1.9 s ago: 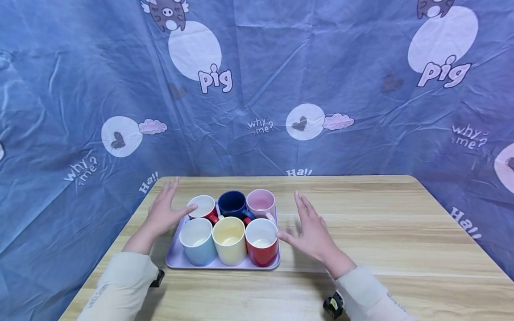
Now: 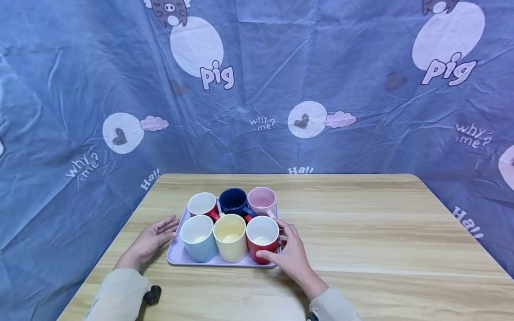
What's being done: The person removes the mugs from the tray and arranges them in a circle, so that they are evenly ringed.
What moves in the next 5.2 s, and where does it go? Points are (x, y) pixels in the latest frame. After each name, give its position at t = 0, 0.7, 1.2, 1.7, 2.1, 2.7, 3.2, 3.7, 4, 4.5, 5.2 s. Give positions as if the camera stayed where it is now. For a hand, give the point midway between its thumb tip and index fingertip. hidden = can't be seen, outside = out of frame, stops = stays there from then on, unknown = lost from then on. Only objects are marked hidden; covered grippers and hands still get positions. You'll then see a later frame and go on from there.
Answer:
red mug with white interior: (263, 240) (263, 239) (263, 239) (270, 227) (283, 209) (309, 198) (327, 198) (338, 196) stops
right hand: (270, 237) (269, 237) (269, 236) (276, 224) (289, 207) (317, 194) (336, 195) (347, 192) stops

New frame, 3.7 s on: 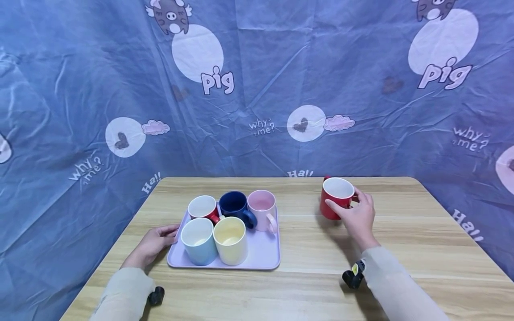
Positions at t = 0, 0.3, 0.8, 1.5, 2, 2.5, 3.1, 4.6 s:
right hand: (346, 195) (346, 193) (346, 192) (347, 192) (348, 192) (349, 198) (328, 207) (248, 241)

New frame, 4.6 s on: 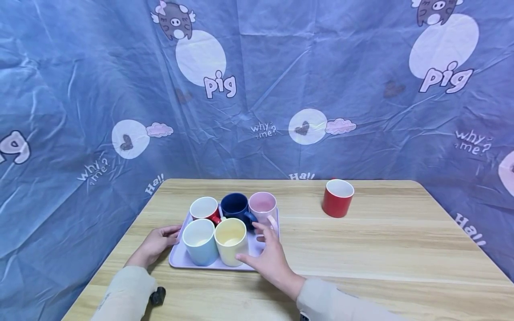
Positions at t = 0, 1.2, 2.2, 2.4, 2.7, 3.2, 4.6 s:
pale yellow mug: (231, 242) (231, 241) (235, 235) (237, 227) (245, 214) (276, 197) (359, 196)
right hand: (249, 242) (237, 242) (241, 235) (243, 227) (251, 215) (284, 197) (371, 196)

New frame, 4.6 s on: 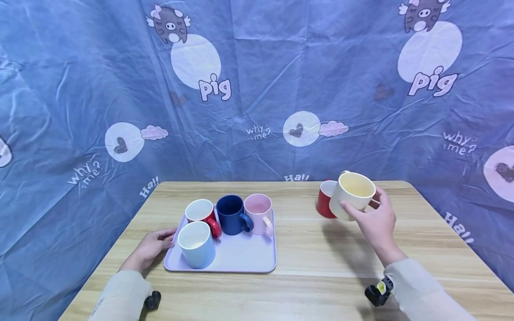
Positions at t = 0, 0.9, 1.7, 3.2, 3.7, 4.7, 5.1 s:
pale yellow mug: (352, 196) (368, 202) (363, 206) stops
right hand: (363, 195) (380, 201) (375, 204) (371, 206) (371, 213) (318, 218) (293, 221)

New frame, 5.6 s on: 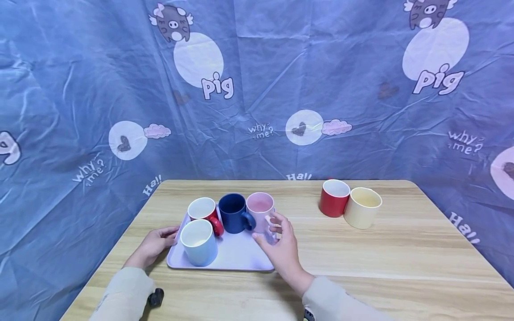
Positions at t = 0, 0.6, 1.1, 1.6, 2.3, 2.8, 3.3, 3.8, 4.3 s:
light blue mug: (198, 243) (198, 243) (198, 243) (198, 243) (197, 241) (197, 242) (194, 239) (199, 227) (225, 204)
right hand: (267, 226) (233, 237) (216, 241) (207, 241) (201, 239) (201, 240) (196, 237) (203, 224) (229, 199)

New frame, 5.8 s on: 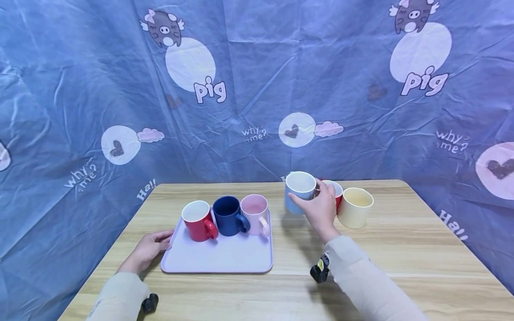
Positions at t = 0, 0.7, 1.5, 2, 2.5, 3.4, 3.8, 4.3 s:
light blue mug: (300, 193) (305, 205) stops
right hand: (307, 189) (312, 201) (312, 206) (313, 205) (313, 205) (310, 211) (293, 218) (270, 225)

